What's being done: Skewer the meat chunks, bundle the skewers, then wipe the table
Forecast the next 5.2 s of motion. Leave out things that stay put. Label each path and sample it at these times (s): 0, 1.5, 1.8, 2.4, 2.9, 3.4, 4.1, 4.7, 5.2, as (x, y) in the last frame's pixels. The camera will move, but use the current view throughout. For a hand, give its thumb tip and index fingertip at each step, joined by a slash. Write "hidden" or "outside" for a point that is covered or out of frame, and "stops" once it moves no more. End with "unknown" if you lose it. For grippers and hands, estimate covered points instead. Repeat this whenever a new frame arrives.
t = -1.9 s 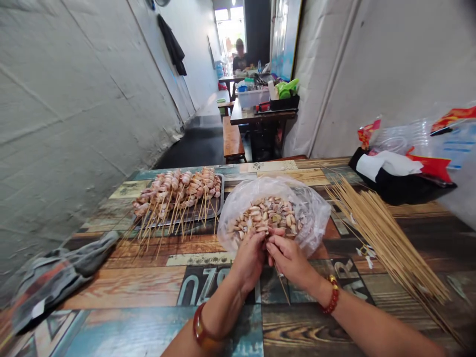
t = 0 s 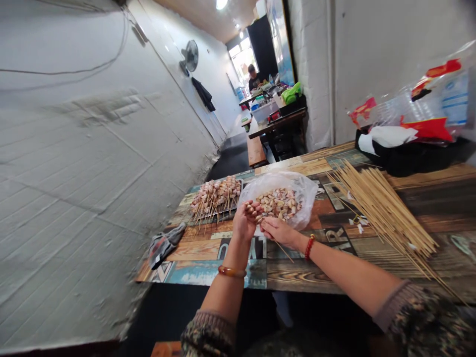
bamboo skewer with meat chunks: (263, 221) (252, 192) (216, 184) hidden hidden hidden hidden hidden hidden
left hand: (246, 200)/(250, 202) (246, 219)/(248, 226) (221, 199)/(222, 205) (224, 216)/(226, 217) (255, 216)/(260, 214) (258, 223)/(259, 214) (257, 208)/(256, 208) (249, 206)/(250, 203) (247, 206)/(248, 203)
right hand: (257, 223)/(263, 233) (265, 212)/(263, 212) (264, 213)/(263, 216) (264, 214)/(264, 219) (278, 208)/(272, 205) (274, 217)/(269, 218) (282, 200)/(274, 198) (278, 200)/(274, 197) (276, 211)/(274, 212)

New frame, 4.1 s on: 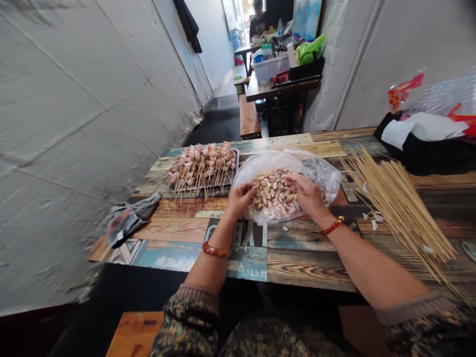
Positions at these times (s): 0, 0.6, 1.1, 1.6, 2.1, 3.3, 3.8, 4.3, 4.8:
clear plastic bag of meat chunks: (284, 186) (276, 186) (272, 188) (268, 188) (271, 187) (276, 188) (278, 190) (278, 192) (277, 188)
left hand: (259, 189)/(256, 189) (248, 185)/(249, 181) (245, 185)/(245, 181) (237, 184)/(236, 180) (238, 184)/(238, 180) (259, 201)/(263, 191) (265, 222)/(270, 191) (261, 206)/(266, 189) (259, 197)/(264, 190)
right hand: (293, 183)/(281, 179) (290, 183)/(284, 178) (280, 195)/(276, 195) (252, 202)/(244, 194) (280, 178)/(274, 177) (279, 185)/(272, 182) (292, 220)/(282, 202) (282, 193)/(275, 189) (285, 197)/(279, 198)

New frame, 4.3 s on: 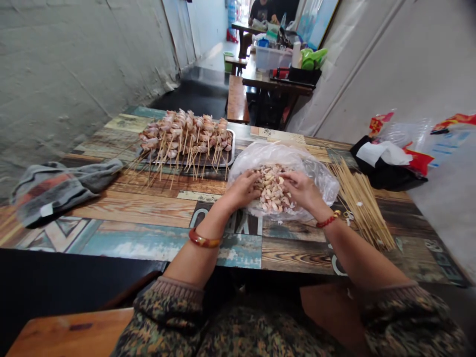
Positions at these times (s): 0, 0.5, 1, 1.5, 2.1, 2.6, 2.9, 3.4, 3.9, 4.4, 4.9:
left hand: (258, 194)/(266, 177) (261, 184)/(265, 178) (267, 212)/(265, 216) (269, 212)/(263, 216) (268, 211)/(263, 215) (267, 210)/(266, 210) (267, 210)/(266, 210) (254, 173)/(251, 160) (245, 170)/(247, 165) (249, 174)/(252, 173) (261, 193)/(266, 193)
right hand: (284, 184)/(276, 179) (284, 188)/(277, 188) (281, 209)/(277, 203) (296, 186)/(292, 186) (287, 197)/(287, 199) (293, 189)/(288, 184) (282, 192)/(281, 189) (279, 181)/(276, 184) (284, 178)/(280, 184) (269, 181)/(270, 185) (275, 177)/(276, 183)

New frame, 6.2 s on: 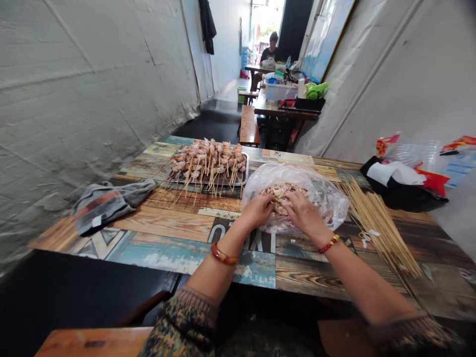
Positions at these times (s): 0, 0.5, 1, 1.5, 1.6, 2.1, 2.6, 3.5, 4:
clear plastic bag of meat chunks: (294, 198) (293, 197) (296, 195) (296, 200) (292, 201) (295, 205) (306, 190) (299, 179) (305, 177)
left hand: (273, 203)/(277, 205) (260, 189)/(265, 188) (262, 190)/(260, 174) (275, 212)/(283, 210) (269, 208)/(275, 206) (276, 213)/(273, 193) (265, 203)/(276, 200) (273, 179)/(264, 186) (277, 175)/(268, 182)
right hand: (285, 205)/(280, 200) (278, 207)/(271, 197) (289, 233)/(278, 218) (295, 181)/(294, 167) (287, 193)/(283, 176) (295, 216)/(283, 212) (334, 192)/(337, 175) (359, 202)/(348, 196) (380, 218)/(374, 220)

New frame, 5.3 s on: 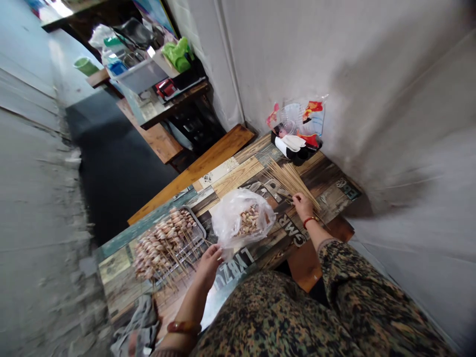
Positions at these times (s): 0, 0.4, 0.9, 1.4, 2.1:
left hand: (225, 248)/(224, 249) (226, 247)/(224, 247) (226, 246)/(225, 247) (228, 245)/(227, 245) (218, 239)/(215, 239)
right hand: (295, 197)/(293, 200) (289, 205)/(288, 202) (277, 209)/(275, 212) (248, 222)/(246, 224) (278, 203)/(276, 205)

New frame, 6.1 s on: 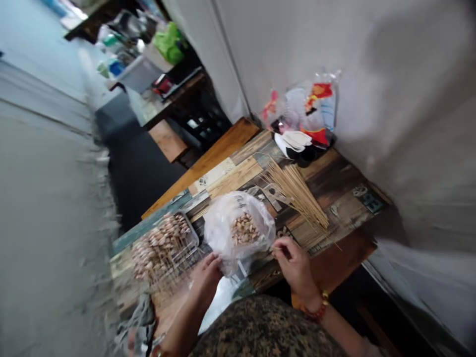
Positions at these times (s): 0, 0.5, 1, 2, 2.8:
clear plastic bag of meat chunks: (239, 228) (216, 244) (208, 259) (207, 265) (209, 333)
left hand: (225, 258)/(225, 256) (192, 292)/(193, 289) (189, 296)/(189, 293) (190, 300)/(191, 295) (206, 340)/(208, 335)
right hand: (274, 247)/(271, 248) (258, 204)/(256, 195) (255, 207)/(253, 207) (216, 243)/(213, 224) (210, 339)/(200, 291)

